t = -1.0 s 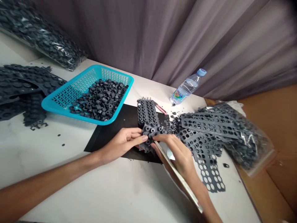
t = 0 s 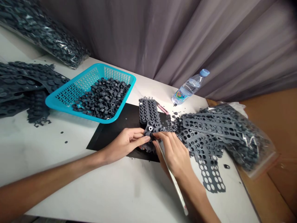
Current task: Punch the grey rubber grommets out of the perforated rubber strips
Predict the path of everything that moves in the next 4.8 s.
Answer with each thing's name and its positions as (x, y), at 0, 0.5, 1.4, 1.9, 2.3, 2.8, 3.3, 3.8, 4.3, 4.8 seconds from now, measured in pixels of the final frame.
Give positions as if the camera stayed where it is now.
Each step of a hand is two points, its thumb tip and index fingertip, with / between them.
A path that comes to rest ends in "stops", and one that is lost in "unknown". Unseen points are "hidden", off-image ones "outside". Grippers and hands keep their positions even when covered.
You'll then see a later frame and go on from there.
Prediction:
long thin metal tool: (173, 176) (195, 150) (179, 178) (176, 177) (174, 178) (175, 169) (183, 179) (180, 177) (178, 177) (173, 180)
left hand: (151, 137)/(146, 143) (150, 137)/(144, 142) (150, 140)/(152, 142) (152, 143)/(152, 147) (151, 143)/(148, 148) (150, 147)/(137, 149) (151, 141)/(147, 148) (151, 140)/(149, 147) stops
right hand: (155, 142)/(154, 136) (188, 128)/(190, 125) (155, 146)/(153, 141) (154, 144)/(153, 139) (153, 144)/(152, 136) (166, 136)/(166, 129) (157, 148)/(157, 144) (153, 149)/(154, 144) (153, 146)/(154, 143) (153, 145)/(152, 137)

